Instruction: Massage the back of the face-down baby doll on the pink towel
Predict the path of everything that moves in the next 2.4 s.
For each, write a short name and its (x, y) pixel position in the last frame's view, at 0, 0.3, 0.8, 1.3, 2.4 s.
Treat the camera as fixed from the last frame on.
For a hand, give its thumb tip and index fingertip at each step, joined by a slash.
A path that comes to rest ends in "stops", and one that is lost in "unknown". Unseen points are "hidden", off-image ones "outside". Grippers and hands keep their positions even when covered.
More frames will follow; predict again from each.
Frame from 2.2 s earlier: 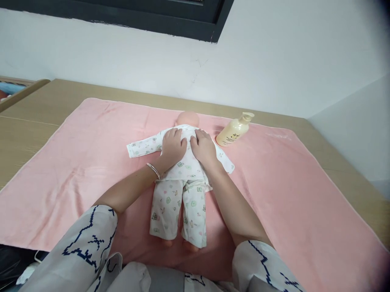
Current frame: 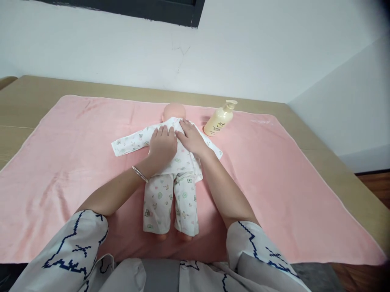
left hand: (173, 136)/(171, 127) (168, 129)/(165, 122) (169, 133)/(169, 128) (170, 133)/(170, 124) (165, 132)/(163, 124)
right hand: (176, 132)/(178, 121) (174, 135)/(176, 127) (175, 136)/(179, 126) (175, 131)/(178, 121) (170, 139)/(169, 127)

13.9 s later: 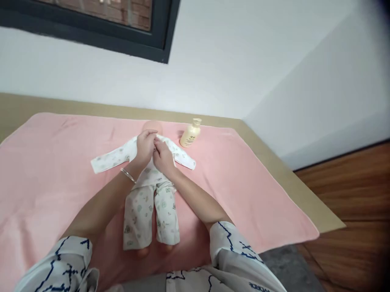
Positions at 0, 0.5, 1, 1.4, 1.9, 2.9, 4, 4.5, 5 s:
left hand: (154, 137)/(157, 133) (154, 137)/(156, 133) (160, 119)/(168, 118) (167, 109)/(178, 116) (161, 115)/(173, 118) (162, 156)/(178, 156) (110, 138)/(134, 118) (147, 144)/(167, 140) (115, 116)/(128, 111)
right hand: (155, 150)/(148, 141) (157, 151)/(149, 142) (181, 133)/(181, 123) (188, 122)/(185, 120) (189, 123)/(190, 117) (137, 169)/(134, 133) (100, 252)/(119, 179) (145, 175)/(148, 133) (134, 177)/(120, 164)

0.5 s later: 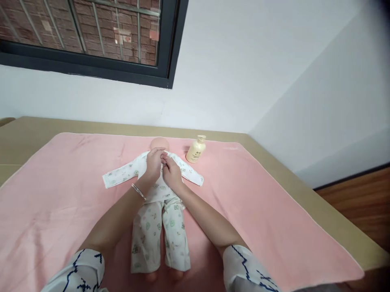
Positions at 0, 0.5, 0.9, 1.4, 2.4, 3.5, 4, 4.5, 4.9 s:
left hand: (161, 153)/(163, 149) (167, 136)/(173, 135) (172, 127)/(183, 133) (167, 133)/(179, 135) (170, 173)/(185, 173) (127, 159)/(145, 140) (157, 162)/(174, 157) (127, 136)/(138, 131) (149, 152)/(149, 146)
right hand: (163, 166)/(156, 158) (186, 149)/(186, 139) (192, 138)/(189, 136) (194, 139)/(194, 133) (147, 186)/(145, 153) (113, 269)/(134, 196) (155, 191)/(158, 154) (144, 193)/(132, 181) (160, 163)/(151, 159)

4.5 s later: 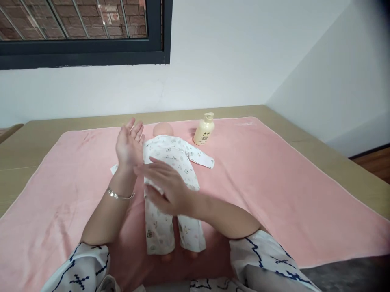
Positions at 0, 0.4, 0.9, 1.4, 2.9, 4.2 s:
left hand: (123, 125)/(135, 118) (152, 140)/(151, 134) (152, 142)/(152, 136) (154, 142)/(157, 140) (160, 146)/(158, 142) (161, 147)/(158, 141)
right hand: (146, 184)/(131, 172) (164, 150)/(156, 147) (162, 150)/(159, 143) (162, 148)/(157, 144) (166, 151)/(165, 143) (169, 147)/(169, 139)

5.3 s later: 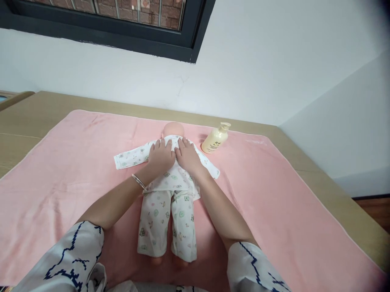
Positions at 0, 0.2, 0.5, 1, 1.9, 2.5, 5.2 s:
left hand: (171, 151)/(169, 140) (168, 147)/(170, 142) (169, 146)/(168, 138) (170, 151)/(167, 142) (169, 150)/(167, 147) (169, 146)/(169, 140) (168, 145)/(158, 132)
right hand: (177, 148)/(179, 139) (171, 154)/(173, 142) (177, 146)/(178, 137) stops

